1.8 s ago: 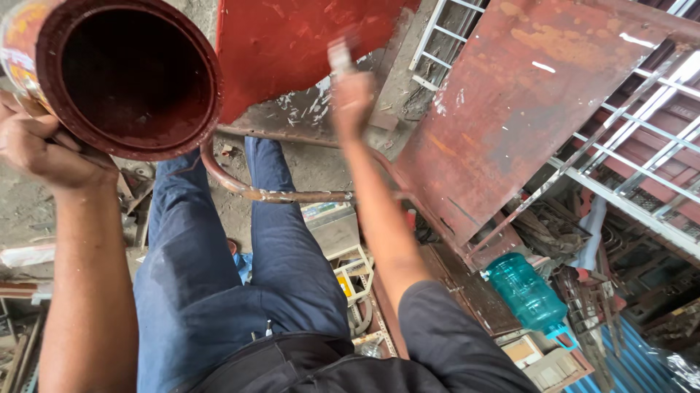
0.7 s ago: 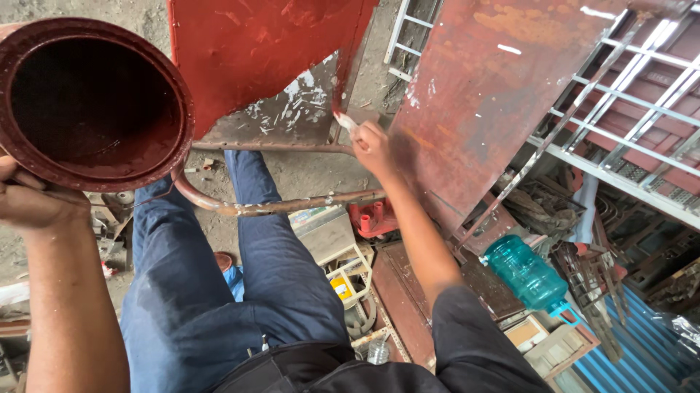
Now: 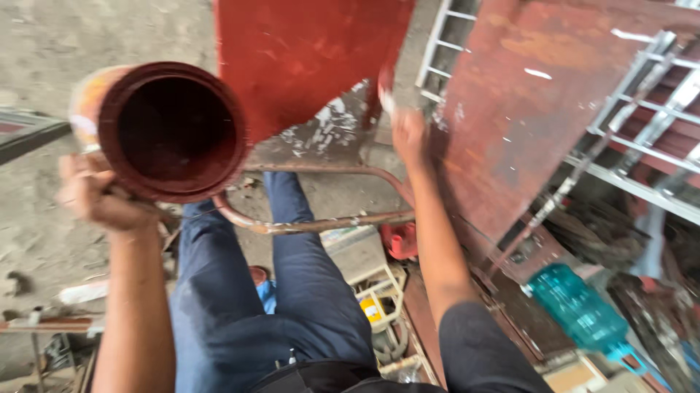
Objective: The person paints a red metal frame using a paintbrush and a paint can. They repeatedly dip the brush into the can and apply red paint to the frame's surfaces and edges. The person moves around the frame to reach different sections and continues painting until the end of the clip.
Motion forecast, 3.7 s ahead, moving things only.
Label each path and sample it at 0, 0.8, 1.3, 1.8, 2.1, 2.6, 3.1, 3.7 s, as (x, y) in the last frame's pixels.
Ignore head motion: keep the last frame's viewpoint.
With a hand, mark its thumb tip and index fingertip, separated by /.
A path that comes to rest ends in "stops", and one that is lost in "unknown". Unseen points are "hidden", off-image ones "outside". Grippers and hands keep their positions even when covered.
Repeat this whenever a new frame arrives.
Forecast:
open red paint can: (162, 129) (228, 117) (210, 102) (184, 96) (160, 92) (113, 102) (107, 102) (129, 116)
paintbrush with white handle: (387, 100) (346, 136) (312, 165) (276, 168) (303, 182) (297, 138) (348, 117) (403, 87)
left hand: (95, 172)/(95, 191) (198, 134)/(188, 140) (177, 116)/(173, 125) (153, 106)/(157, 119) (104, 106)/(111, 123) (49, 117)/(47, 136) (36, 132)/(33, 147) (52, 140)/(43, 158)
right hand: (396, 112)/(401, 123) (257, 158)/(245, 148) (337, 182)/(346, 187) (290, 202)/(301, 206) (328, 207)/(338, 212) (321, 144)/(319, 142) (350, 131)/(349, 137) (411, 95)/(415, 100)

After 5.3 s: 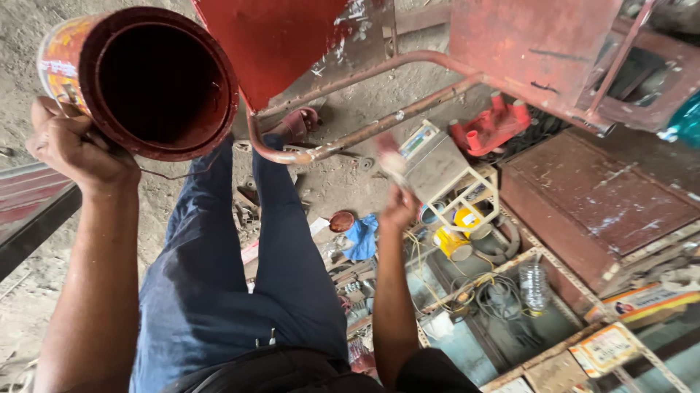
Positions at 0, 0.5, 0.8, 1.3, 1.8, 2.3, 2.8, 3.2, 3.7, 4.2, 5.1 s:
open red paint can: (142, 82) (172, 93) (182, 101) (175, 101) (176, 100) (176, 96) (180, 89) (194, 84) (261, 53) (273, 43) outside
paintbrush with white handle: (394, 166) (368, 87) (277, 121) (319, 107) (365, 96) (360, 93) (301, 110) (350, 90) (456, 170) (450, 142) (430, 50)
left hand: (76, 121)/(76, 139) (107, 130)/(104, 143) (114, 138)/(114, 149) (115, 140)/(113, 158) (116, 135)/(117, 162) (122, 138)/(119, 167) (121, 135)/(125, 167) (134, 122)/(132, 151) (203, 78)/(202, 88) (238, 75)/(235, 88) (241, 36)/(246, 50)
right hand: (404, 188)/(405, 184) (370, 113)/(375, 109) (296, 138)/(301, 134) (332, 139)/(338, 127) (362, 135)/(360, 120) (360, 125)/(364, 118) (328, 128)/(331, 130) (361, 119)/(367, 115) (450, 201)/(456, 204) (316, 90)/(301, 80) (449, 82)/(469, 95)

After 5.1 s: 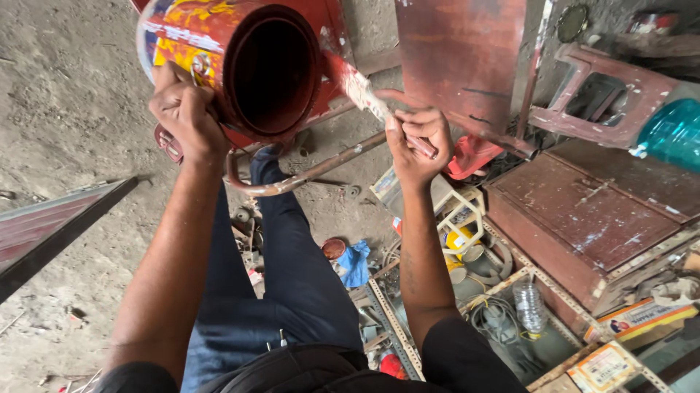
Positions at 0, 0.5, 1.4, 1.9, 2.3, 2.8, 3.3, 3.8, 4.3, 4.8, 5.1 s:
open red paint can: (234, 63) (207, 56) (167, 113) (156, 123) (159, 113) (154, 114) (163, 113) (163, 115) (161, 121) (164, 119) (168, 120)
paintbrush with white handle: (365, 97) (354, 99) (311, 108) (333, 48) (342, 90) (334, 108) (345, 107) (365, 86) (352, 66) (350, 103) (356, 19)
left hand: (204, 95)/(210, 105) (161, 93)/(166, 107) (133, 157)/(133, 162) (125, 165)/(123, 175) (121, 165)/(117, 176) (122, 167)/(114, 177) (131, 166)/(123, 180) (129, 166)/(123, 178) (130, 170)/(125, 181) (133, 169)/(126, 185) (131, 170)/(134, 188)
right hand: (385, 121)/(403, 131) (373, 120)/(385, 120) (323, 129)/(328, 126) (345, 57)/(351, 58) (355, 108)/(355, 107) (352, 105)/(352, 103) (358, 107)/(363, 105) (367, 95)/(372, 92) (369, 70)/(373, 67) (363, 113)/(367, 112) (370, 22)/(378, 25)

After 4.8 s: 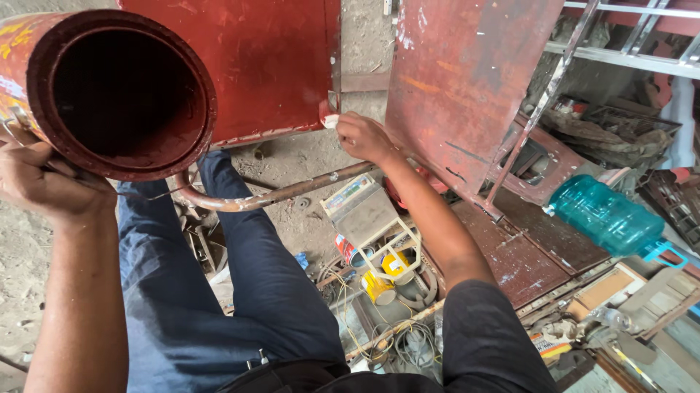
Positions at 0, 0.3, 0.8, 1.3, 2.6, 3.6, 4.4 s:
open red paint can: (109, 93) (116, 95) (111, 95) (105, 92) (144, 284) outside outside
paintbrush with white handle: (331, 120) (357, 40) (350, 94) (352, 106) (390, 375) outside outside
left hand: (50, 146)/(36, 166) (48, 149)/(49, 172) (45, 146)/(49, 174) (38, 144)/(38, 170) outside/(21, 321) outside outside
right hand: (342, 134)/(347, 134) (371, 47)/(378, 53) (361, 105)/(369, 110) (364, 105)/(372, 109) outside outside outside

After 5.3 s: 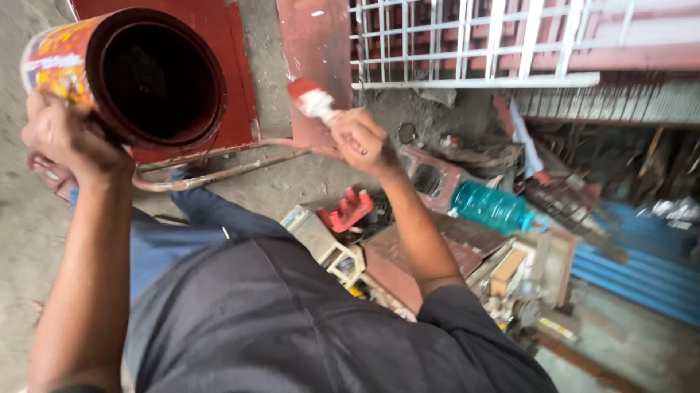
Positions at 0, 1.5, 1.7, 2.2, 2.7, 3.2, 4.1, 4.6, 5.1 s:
open red paint can: (131, 79) (120, 170) (118, 166) (131, 155) (133, 159) (123, 165) (114, 163) (103, 165) (86, 139)
paintbrush with white handle: (318, 106) hidden (343, 62) (335, 72) (327, 82) outside outside outside (291, 105)
left hand: (67, 110)/(73, 122) (81, 224)/(83, 230) (90, 212)/(73, 213) (95, 195)/(82, 197) (96, 197)/(85, 200) (90, 200)/(81, 204) (79, 201)/(73, 207) (65, 195)/(60, 202) (17, 145)/(19, 163)

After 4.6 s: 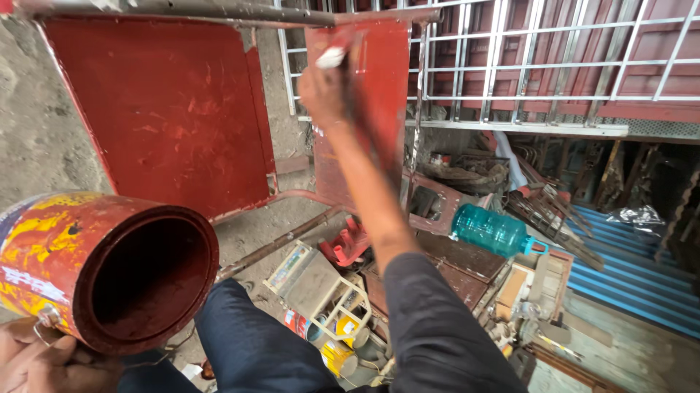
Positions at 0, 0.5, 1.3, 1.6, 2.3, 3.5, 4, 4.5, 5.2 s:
open red paint can: (112, 271) (117, 283) (310, 293) (299, 242) (331, 211) outside outside outside outside
paintbrush with white handle: (332, 57) (351, 195) hidden hidden (413, 359) (284, 189) (317, 241) (340, 192) (364, 166)
left hand: (65, 323)/(59, 333) (26, 321)/(28, 343) (254, 281)/(241, 299) (262, 185)/(253, 199) (318, 125)/(302, 132) outside outside outside outside
right hand: (310, 86)/(308, 83) (353, 215)/(361, 214) (294, 314)/(290, 315) (318, 288)/(325, 292) (422, 372)/(427, 392) (225, 259)/(240, 271) (310, 248)/(310, 247) (316, 194)/(313, 197) (344, 177)/(345, 175)

